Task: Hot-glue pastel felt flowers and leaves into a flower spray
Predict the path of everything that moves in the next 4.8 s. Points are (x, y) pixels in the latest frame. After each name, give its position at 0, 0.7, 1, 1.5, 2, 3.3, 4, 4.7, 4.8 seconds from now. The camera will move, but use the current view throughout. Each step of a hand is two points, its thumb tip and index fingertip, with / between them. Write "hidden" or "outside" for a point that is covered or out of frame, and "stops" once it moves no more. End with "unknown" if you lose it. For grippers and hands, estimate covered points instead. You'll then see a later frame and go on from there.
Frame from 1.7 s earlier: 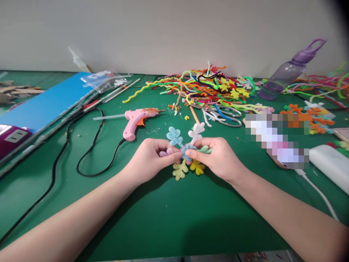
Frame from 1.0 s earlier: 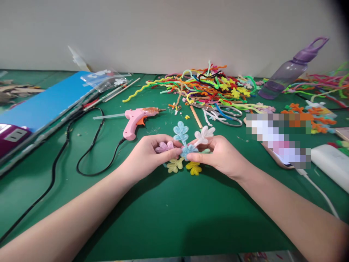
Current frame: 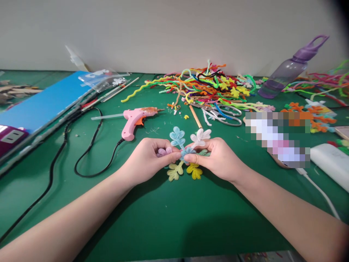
left hand: (183, 159)/(175, 160) (183, 153)/(179, 153) (182, 153)/(177, 159) (182, 156)/(176, 162) (182, 157)/(177, 162) (181, 160)/(179, 162) (182, 157)/(177, 162) (184, 153)/(182, 150) (183, 154)/(181, 150)
right hand: (184, 159)/(182, 155) (187, 152)/(185, 153) (185, 156)/(184, 154) (184, 158)/(184, 158) (184, 159)/(183, 159) (185, 158)/(186, 159) (185, 159)/(183, 157) (188, 151)/(186, 152) (187, 152)/(187, 153)

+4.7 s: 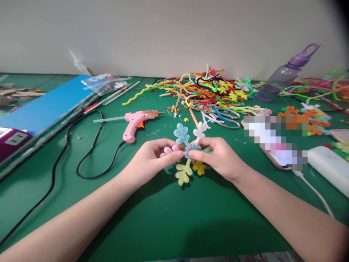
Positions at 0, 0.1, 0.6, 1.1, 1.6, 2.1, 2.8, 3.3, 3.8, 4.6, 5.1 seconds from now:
pastel six-branch flower spray: (189, 151) (188, 149) (186, 150) (183, 149) (182, 148) (180, 144) (179, 145) (179, 146) stops
left hand: (184, 155)/(182, 152) (184, 156)/(181, 152) (183, 150)/(179, 150) (180, 146)/(174, 151) (184, 151)/(182, 149) (179, 146)/(175, 138) (177, 146)/(179, 143) (179, 148)/(176, 144) (178, 147)/(175, 142) (180, 149)/(172, 144) (180, 151)/(171, 145)
right hand: (188, 153)/(186, 154) (187, 154)/(187, 155) (186, 157)/(185, 155) (193, 141)/(188, 142) (192, 145)/(190, 142) (193, 143)/(194, 144) (190, 148)/(186, 149) (188, 150)/(186, 153) (186, 154)/(185, 155) (191, 147)/(190, 143) (189, 151)/(189, 152)

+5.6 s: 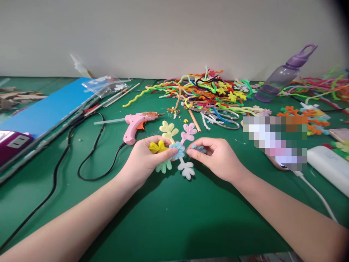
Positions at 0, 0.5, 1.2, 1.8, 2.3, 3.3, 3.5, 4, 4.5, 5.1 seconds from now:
pastel six-branch flower spray: (177, 149) (176, 148) (176, 149) (179, 153) (183, 157) (186, 154) (185, 148) (185, 151) (182, 152) (182, 153)
left hand: (182, 152)/(172, 146) (179, 148)/(170, 146) (179, 150)/(170, 147) (182, 157)/(174, 151) (186, 157)/(176, 136) (181, 153)/(178, 146) (181, 152)/(176, 147) (183, 154)/(179, 152) (173, 147)/(171, 136) (172, 154)/(178, 150)
right hand: (188, 151)/(188, 152) (189, 148)/(190, 149) (196, 146)/(197, 140) (194, 151)/(193, 156) (190, 146)/(190, 142) (191, 150)/(190, 151) (191, 153)/(190, 146) (189, 156)/(190, 151) (198, 141)/(198, 140) (193, 149)/(190, 151)

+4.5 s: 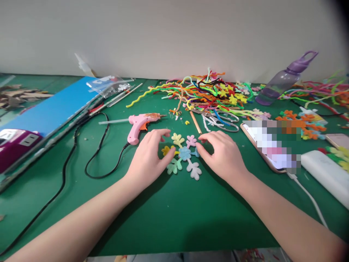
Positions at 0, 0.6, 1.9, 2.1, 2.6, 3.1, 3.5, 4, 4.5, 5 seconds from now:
left hand: (175, 149)/(174, 139) (174, 156)/(180, 152) (183, 160)/(190, 156) (184, 162)/(191, 159) (184, 162)/(188, 161) (185, 163)/(189, 160) (184, 165)/(191, 158) (184, 163)/(188, 161) (186, 168)/(176, 164) (185, 170)/(179, 165)
right hand: (199, 144)/(198, 143) (194, 151)/(191, 153) (193, 152)/(192, 155) (193, 153)/(193, 156) (193, 152)/(192, 157) (194, 151)/(194, 156) (193, 152)/(193, 154) (191, 152)/(193, 157) (198, 142)/(191, 140) (195, 147)/(186, 145)

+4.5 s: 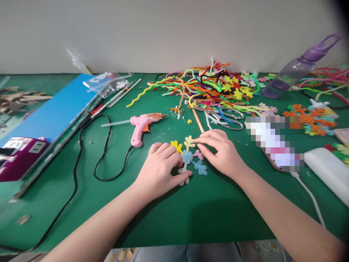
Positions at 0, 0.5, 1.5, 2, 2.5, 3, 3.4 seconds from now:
left hand: (190, 171)/(180, 167) (188, 172)/(183, 168) (181, 155)/(181, 157) (179, 152)/(183, 153) (182, 163)/(180, 163) (180, 160)/(181, 163) (180, 160)/(181, 163)
right hand: (201, 145)/(194, 143) (198, 149)/(189, 147) (197, 153)/(197, 157) (196, 160)/(199, 162) (197, 157)/(196, 160) (195, 157)/(197, 163) (195, 158)/(198, 162)

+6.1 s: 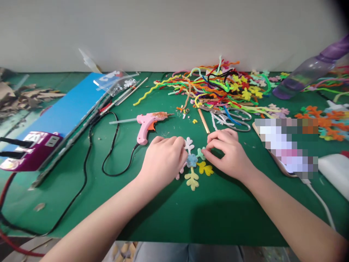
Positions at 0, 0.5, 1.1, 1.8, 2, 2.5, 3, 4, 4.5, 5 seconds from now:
pastel six-branch flower spray: (191, 162) (191, 161) (191, 162) (188, 164) (197, 150) (212, 133) (208, 143) (204, 156) (193, 158) (195, 160)
left hand: (184, 149)/(184, 153) (183, 145)/(183, 145) (172, 135)/(174, 140) (176, 138)/(180, 136) (164, 131)/(168, 123) (171, 131)/(178, 132) (188, 144)/(185, 143) (179, 138)/(175, 123) (189, 144)/(184, 130) (169, 129)/(172, 125)
right hand: (204, 150)/(208, 153) (197, 163)/(190, 153) (199, 162)/(191, 150) (195, 170)/(187, 161) (204, 155)/(198, 144) (226, 130)/(208, 124) (240, 127)/(198, 135) (204, 160)/(200, 146) (196, 162)/(194, 147) (205, 157)/(209, 162)

